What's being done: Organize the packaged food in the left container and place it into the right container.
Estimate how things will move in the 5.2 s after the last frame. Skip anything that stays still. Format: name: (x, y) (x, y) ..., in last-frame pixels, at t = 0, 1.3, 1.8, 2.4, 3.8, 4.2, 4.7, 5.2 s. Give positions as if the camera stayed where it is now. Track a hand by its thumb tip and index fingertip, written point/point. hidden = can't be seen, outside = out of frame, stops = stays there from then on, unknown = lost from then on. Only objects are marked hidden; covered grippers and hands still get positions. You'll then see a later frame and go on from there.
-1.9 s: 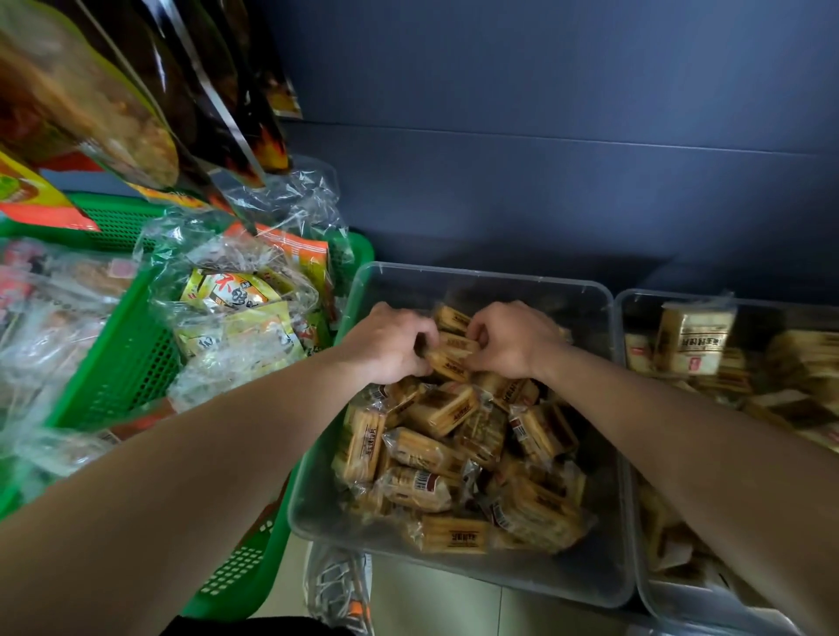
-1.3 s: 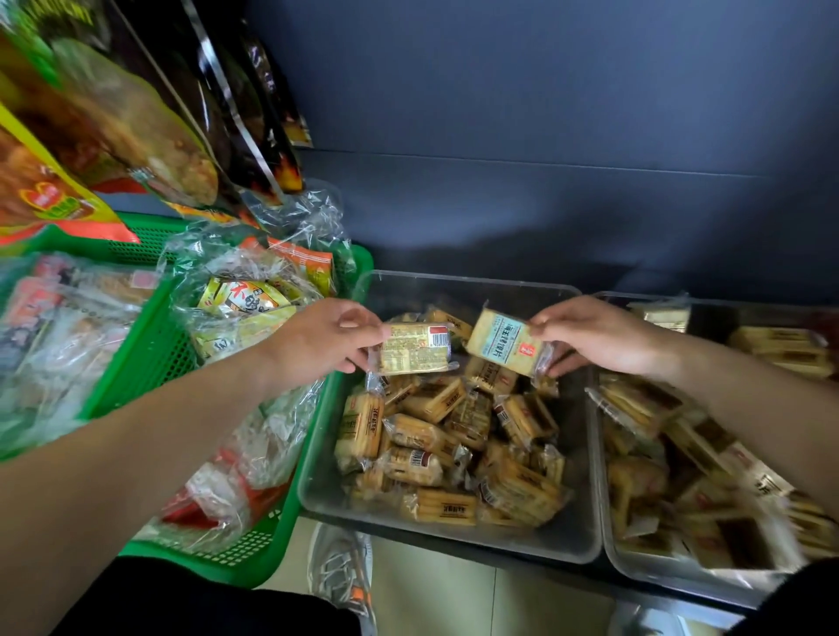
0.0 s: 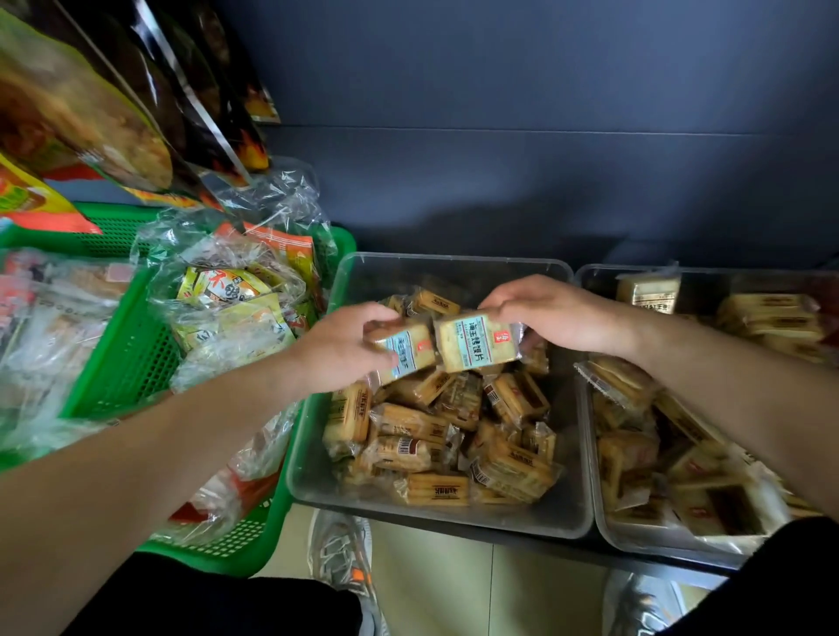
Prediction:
cracker packet with pale blue label: (402, 351) (327, 287) (340, 299) (389, 286) (720, 326) (741, 325) (729, 331) (720, 336)
cracker packet with pale blue label: (477, 341) (343, 316) (354, 331) (410, 317) (744, 375) (770, 375) (754, 381) (748, 386)
cracker packet with pale blue label: hidden (418, 328) (451, 388) (541, 311) outside outside outside outside
left hand: (399, 364)/(404, 322) (348, 317)/(333, 269) (356, 334)/(347, 281) (416, 323)/(397, 274) (740, 379)/(709, 301) (765, 380)/(732, 302) (745, 385)/(722, 311) (737, 384)/(723, 309)
right hand: (491, 311)/(475, 324) (434, 359)/(441, 332) (458, 411)/(436, 360) (554, 312)/(538, 280) outside/(831, 419) outside/(831, 426) outside/(819, 410) outside/(805, 400)

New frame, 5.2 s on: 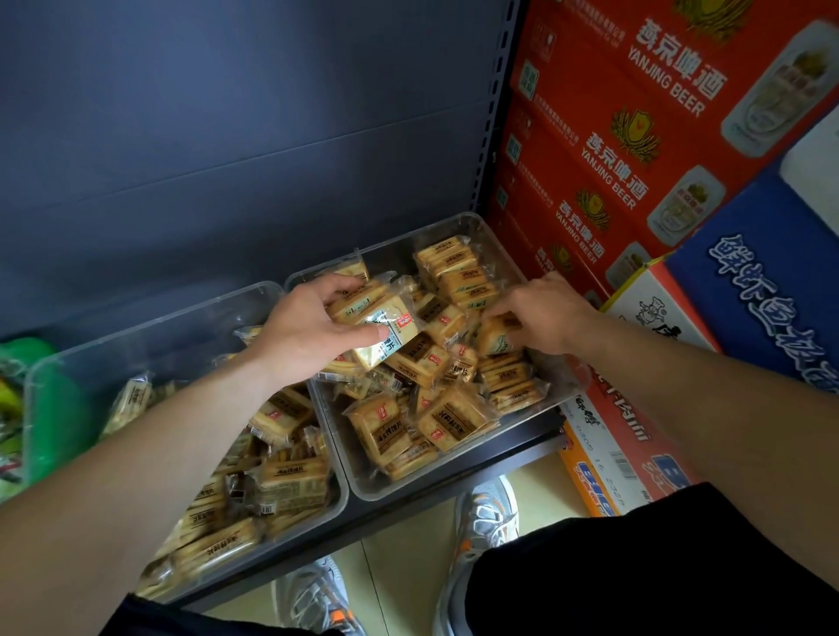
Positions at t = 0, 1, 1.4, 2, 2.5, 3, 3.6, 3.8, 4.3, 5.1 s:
cracker packet with pale blue label: (359, 302) (500, 289) (462, 270) (488, 306) (518, 360) (511, 368) (508, 376) hidden hidden hidden
cracker packet with pale blue label: (387, 330) (529, 322) (549, 285) (513, 333) (530, 376) (520, 390) (507, 399) (507, 399) hidden hidden
left hand: (388, 331)/(370, 277) (501, 295)/(490, 266) (436, 256)/(452, 244) (508, 339)/(476, 287) (526, 389)/(511, 342) (492, 345)/(490, 347) (462, 329)/(473, 320) (305, 347)/(322, 345) (131, 456)/(137, 422) (151, 418)/(146, 395)
right hand: (506, 334)/(477, 312) (521, 328)/(524, 296) (551, 302)/(556, 274) (607, 319)/(598, 318) (589, 377)/(591, 391) (547, 363)/(523, 351) (509, 346)/(496, 354) (381, 347)/(368, 356) (244, 417)/(241, 386) (194, 390)/(181, 367)

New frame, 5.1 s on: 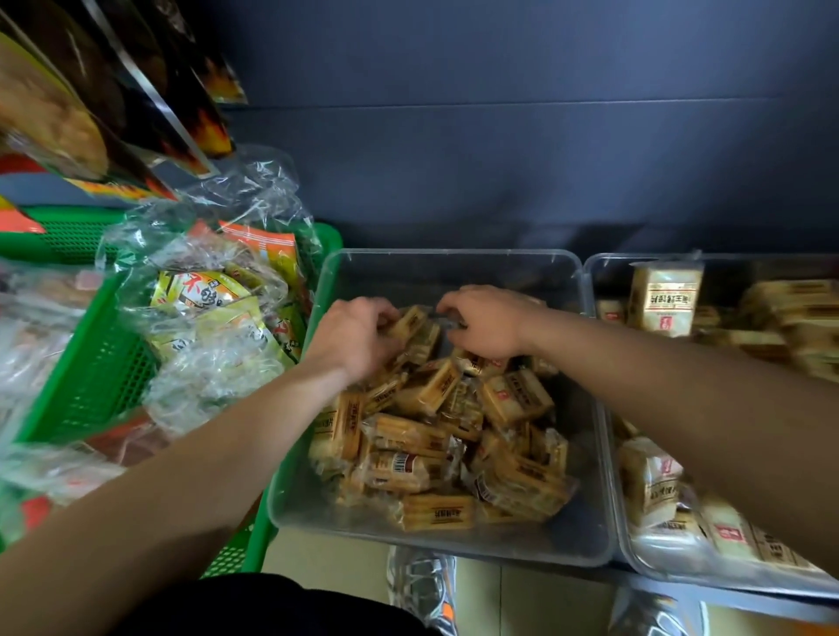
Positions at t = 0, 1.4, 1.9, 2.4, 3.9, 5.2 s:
cracker packet with red logo: hidden (459, 334) (442, 317) (459, 306) hidden hidden
cracker packet with pale blue label: hidden hidden hidden hidden (414, 358) (373, 340)
clear-wrapped yellow cracker packet: (408, 328) (415, 352) (383, 333) stops
left hand: (400, 342)/(399, 317) (403, 369)/(415, 324) (378, 330)/(397, 306) (396, 396)/(402, 350) (340, 302)/(349, 284) (322, 338)/(329, 320)
right hand: (446, 332)/(434, 303) (438, 355)/(427, 321) (452, 320)/(452, 309) (471, 308)/(466, 285) (394, 362)/(428, 374) (386, 337)/(380, 318)

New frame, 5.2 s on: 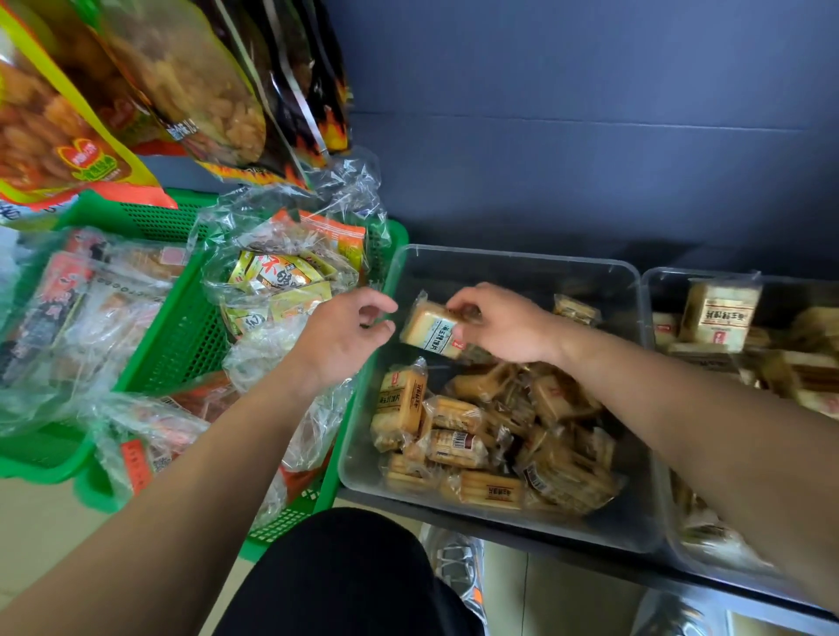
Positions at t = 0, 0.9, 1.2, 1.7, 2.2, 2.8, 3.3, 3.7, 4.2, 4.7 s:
cracker packet with pale blue label: (437, 329) outside outside outside outside outside stops
left hand: (392, 323)/(398, 308) outside outside outside outside outside outside outside outside outside
right hand: (450, 328)/(443, 310) outside outside outside outside outside outside outside outside outside

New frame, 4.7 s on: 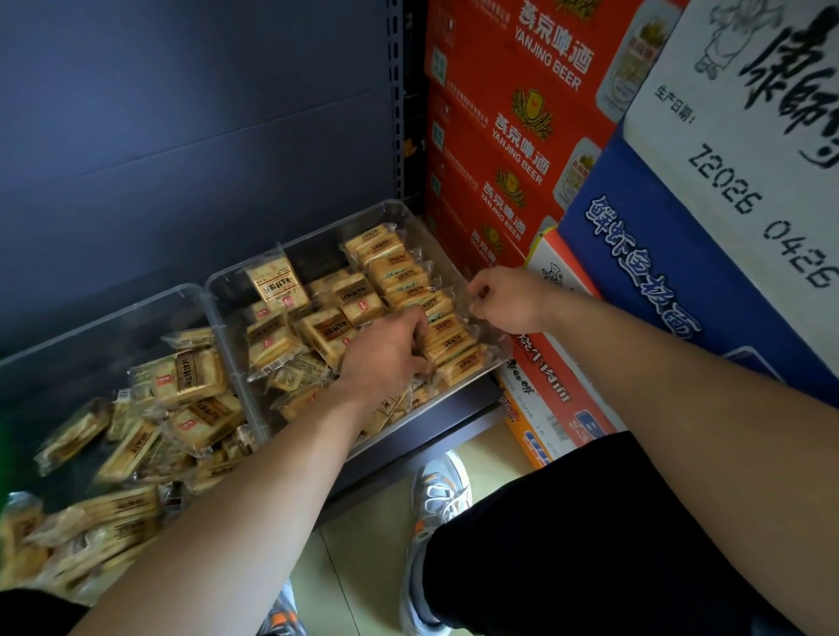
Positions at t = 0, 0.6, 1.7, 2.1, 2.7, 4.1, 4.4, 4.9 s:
cracker packet with red logo: (185, 376) (185, 376) (185, 376) (185, 376) (194, 374) (170, 400) (172, 406) (176, 401)
left hand: (431, 365)/(424, 338) (425, 324)/(441, 293) (463, 366)/(456, 312) (376, 327)/(373, 297) (71, 480)/(65, 427) (77, 451)/(75, 435) (92, 457)/(87, 421) (94, 468)/(85, 412)
right hand: (470, 302)/(469, 297) (472, 303)/(467, 305) (460, 308)/(460, 301) (396, 305)/(399, 301) (180, 386)/(157, 341) (152, 402)/(151, 382) (158, 410)/(125, 374) (166, 416)/(159, 392)

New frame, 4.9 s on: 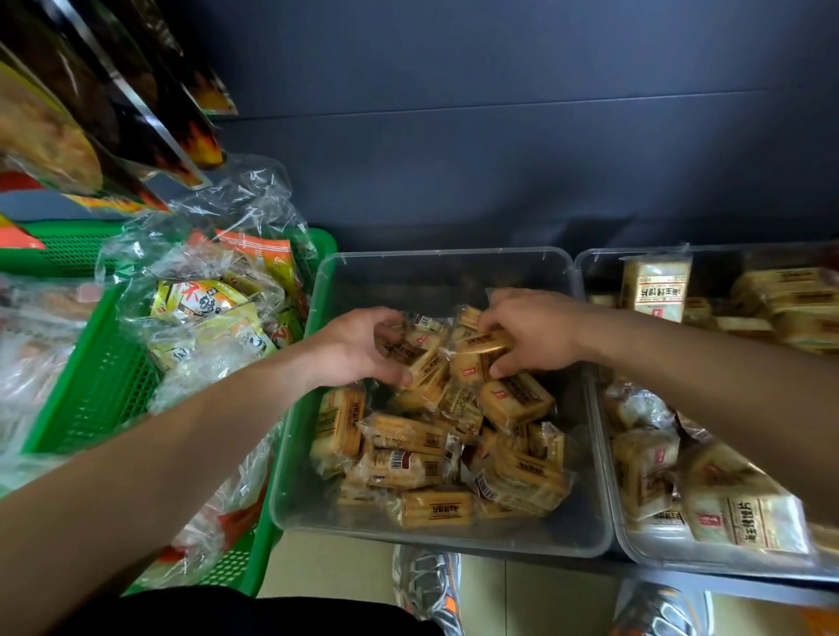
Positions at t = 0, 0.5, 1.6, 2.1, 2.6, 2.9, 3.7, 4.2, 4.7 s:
cracker packet with red logo: (478, 355) (463, 339) (393, 297) stops
clear-wrapped yellow cracker packet: hidden hidden (495, 355) (417, 323) (400, 320) (396, 322) (392, 321) stops
cracker packet with pale blue label: hidden hidden hidden hidden (454, 372) (455, 381) (461, 338) (532, 308) (528, 325)
left hand: (412, 387)/(409, 326) (421, 350)/(409, 292) (493, 362)/(490, 331) (407, 323)/(407, 308) (395, 323)/(392, 312) (397, 324)/(393, 321) (430, 350)/(426, 344) (472, 363)/(482, 362) (480, 365)/(489, 312)
right hand: (486, 373)/(479, 343) (480, 339)/(465, 307) (541, 298)/(527, 296) (533, 297)/(523, 302) (450, 369)/(442, 352) (445, 377)/(451, 356) (471, 328)/(458, 312) (533, 293)/(528, 281) (525, 302)/(524, 291)

